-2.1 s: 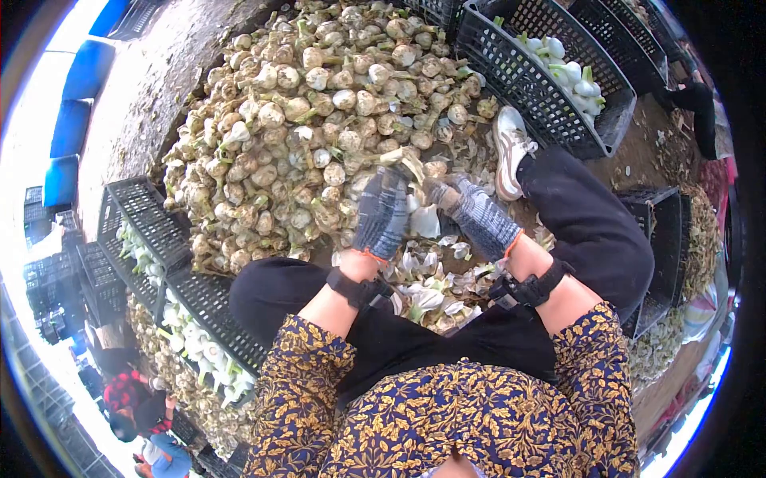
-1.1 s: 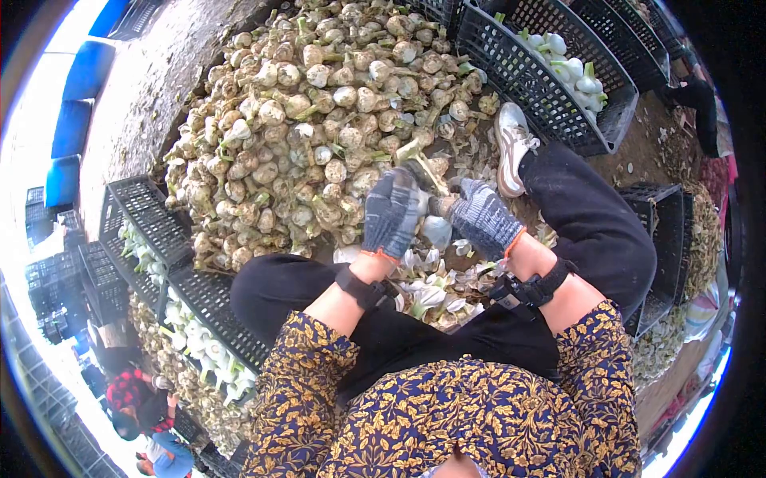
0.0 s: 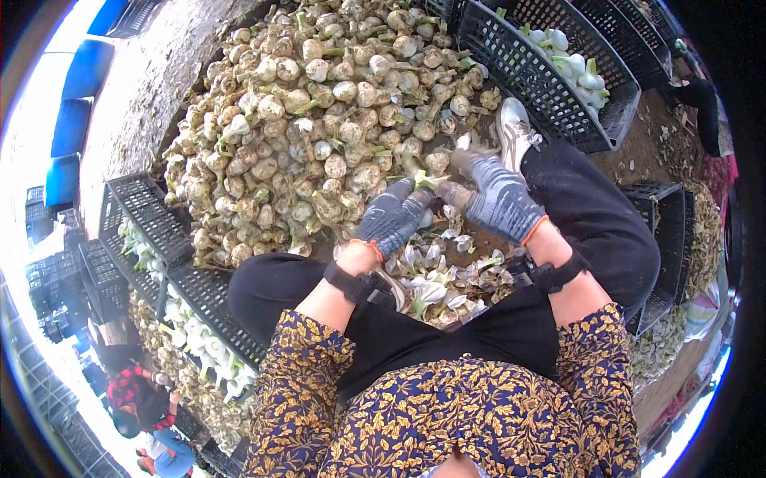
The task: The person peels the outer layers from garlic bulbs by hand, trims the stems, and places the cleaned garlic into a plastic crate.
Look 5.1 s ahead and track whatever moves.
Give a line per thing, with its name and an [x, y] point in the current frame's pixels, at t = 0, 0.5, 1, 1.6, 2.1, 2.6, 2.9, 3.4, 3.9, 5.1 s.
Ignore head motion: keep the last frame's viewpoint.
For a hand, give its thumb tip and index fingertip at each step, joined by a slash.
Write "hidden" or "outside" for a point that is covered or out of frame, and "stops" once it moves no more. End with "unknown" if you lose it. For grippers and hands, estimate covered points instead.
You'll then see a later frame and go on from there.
garlic bulb with stem: [424, 195] [416, 192] [412, 182] [414, 182] [408, 187] [426, 55] hidden hidden hidden hidden
garlic bulb with stem: hidden hidden hidden hidden hidden hidden hidden hidden [435, 140] [441, 181]
left hand: [422, 199]/[422, 192] [400, 166]/[419, 170] [393, 155]/[418, 159] [392, 156]/[419, 160] [383, 160]/[409, 166] [391, 39]/[428, 48] [355, 31]/[352, 43] [371, 110]/[366, 80] [462, 164]/[427, 124] [429, 178]/[439, 169]
right hand: [446, 189]/[464, 155] [463, 194]/[460, 194] [430, 176]/[416, 192] [429, 177]/[421, 183] [424, 204]/[421, 185] [434, 273]/[432, 249] [440, 285]/[443, 266] [435, 267]/[441, 254] [472, 151]/[469, 143] [469, 171]/[464, 163]

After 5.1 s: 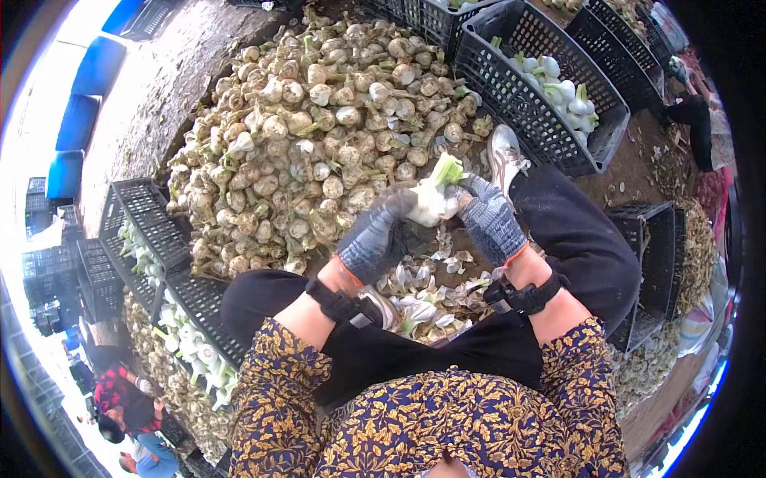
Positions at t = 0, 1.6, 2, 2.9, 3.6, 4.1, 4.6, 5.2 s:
garlic bulb with stem: [427, 203] [404, 190] [384, 198] [411, 221] [411, 200] [397, 199] [403, 192] hidden
left hand: [415, 200]/[426, 192] [387, 174]/[409, 172] [353, 172]/[381, 174] [404, 189]/[415, 185] [391, 180]/[407, 185] [387, 178]/[403, 178] [378, 174]/[397, 177] [448, 119]/[431, 113]
right hand: [453, 194]/[450, 187] [479, 178]/[469, 174] [437, 231]/[439, 217] [423, 222]/[431, 218] [452, 192]/[452, 178] [454, 224]/[439, 210] [420, 288]/[410, 275] [438, 288]/[438, 270]

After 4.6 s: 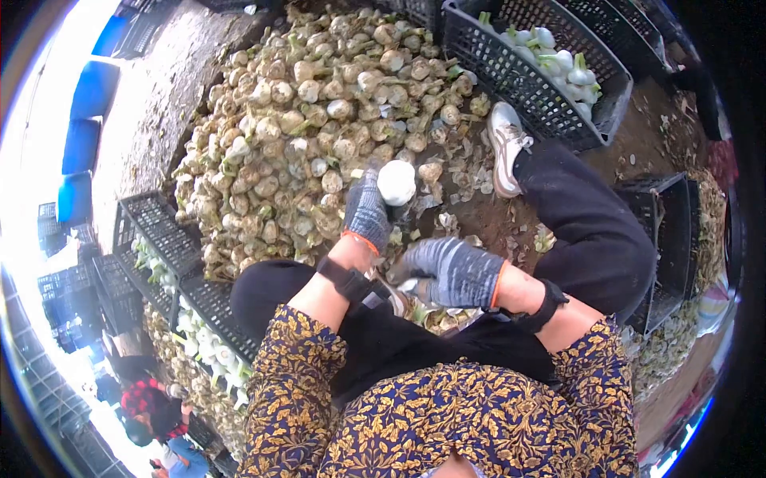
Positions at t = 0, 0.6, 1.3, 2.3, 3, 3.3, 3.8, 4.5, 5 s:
garlic bulb with stem: hidden hidden hidden [406, 186] [404, 189] [405, 190] [416, 189] [384, 181] [407, 192]
left hand: [368, 166]/[389, 167] [433, 102]/[417, 98] [313, 135]/[295, 132] [393, 192]/[389, 172] [406, 187]/[400, 171] [404, 184]/[412, 178] [392, 178]/[419, 175] [359, 171]/[381, 169] [385, 191]/[392, 177]
right hand: [414, 282]/[404, 268] [435, 279]/[436, 261] [420, 267]/[427, 251] [436, 206]/[427, 190] [439, 189]/[440, 173] [439, 191]/[441, 174] [444, 181]/[432, 180] [450, 213]/[440, 194] [421, 191]/[422, 180]

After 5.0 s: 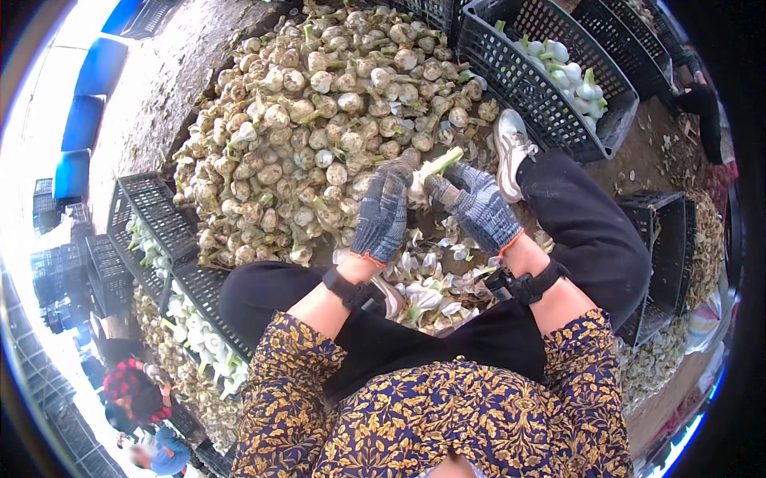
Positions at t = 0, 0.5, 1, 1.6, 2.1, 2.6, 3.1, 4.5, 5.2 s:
left hand: [396, 183]/[403, 170] [383, 172]/[399, 169] [398, 185]/[403, 172] [415, 174]/[420, 176] [384, 171]/[405, 176] [392, 179]/[405, 180] [397, 174]/[412, 178] [399, 172]/[413, 169] [403, 175]/[410, 169]
right hand: [433, 186]/[433, 176] [448, 193]/[446, 174] [430, 190]/[431, 180] [447, 176]/[448, 179] [437, 183]/[436, 181] [430, 189]/[416, 191] [431, 189]/[423, 192] [435, 190]/[421, 197] [430, 199]/[432, 191]

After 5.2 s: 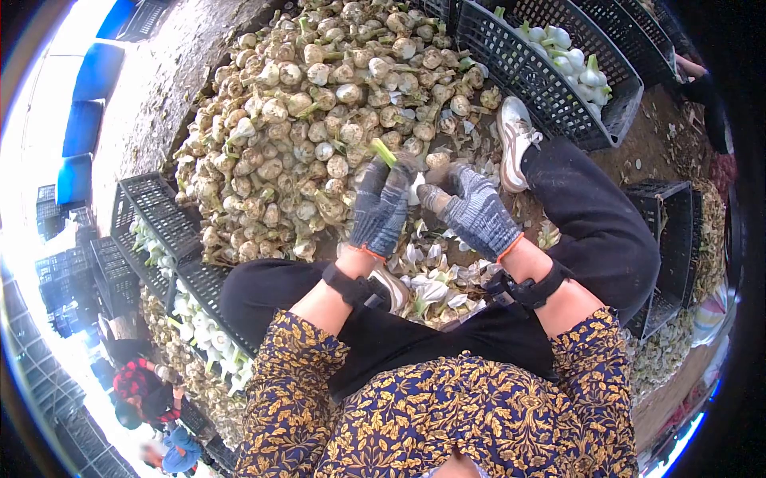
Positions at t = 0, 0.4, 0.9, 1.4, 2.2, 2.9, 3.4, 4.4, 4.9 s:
garlic bulb with stem: [414, 186] [413, 185] [409, 176] [411, 177] [414, 177] [380, 169] [402, 182] hidden hidden
left hand: [402, 166]/[409, 160] [394, 158]/[410, 157] [388, 156]/[403, 151] [388, 155]/[403, 150] [397, 159]/[406, 152] [353, 152]/[375, 150] [378, 163]/[402, 163] [377, 86]/[374, 92] [391, 123]/[398, 109]
right hand: [430, 191]/[433, 183] [452, 174]/[453, 166] [462, 171]/[454, 156] [428, 183]/[437, 177] [433, 185]/[435, 178] [435, 197]/[435, 184] [407, 203]/[421, 190] [429, 256]/[427, 240] [425, 244]/[426, 232]

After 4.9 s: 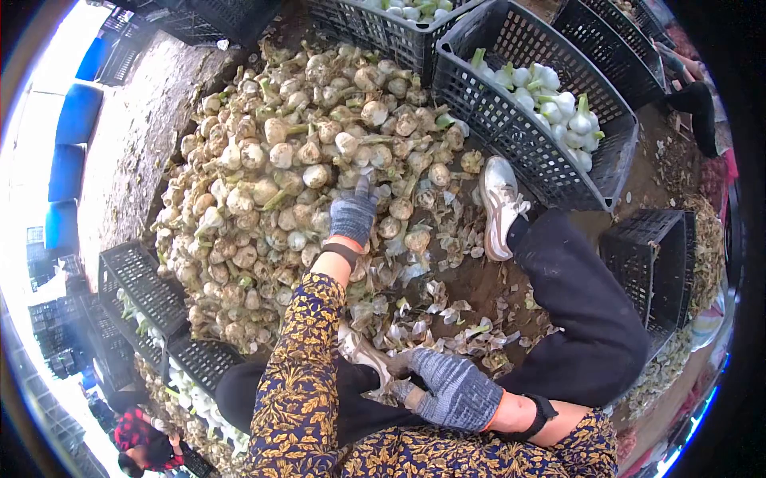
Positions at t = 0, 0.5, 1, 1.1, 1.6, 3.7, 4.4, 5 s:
garlic bulb with stem: hidden hidden [378, 218] [394, 251] [404, 312] [396, 297] [399, 331] [398, 340]
left hand: [364, 206]/[372, 188] [364, 219]/[368, 197] [371, 228]/[358, 195] [385, 265]/[369, 220] [396, 323]/[386, 291] [377, 292]/[395, 276] [382, 311]/[392, 298] [389, 323]/[404, 309]
right hand: [398, 390]/[399, 369] [401, 392]/[392, 367] [426, 325]/[418, 310] [435, 302]/[418, 304] [435, 320]/[420, 298] [462, 272]/[444, 274] [405, 326]/[408, 325] [412, 337]/[419, 326]

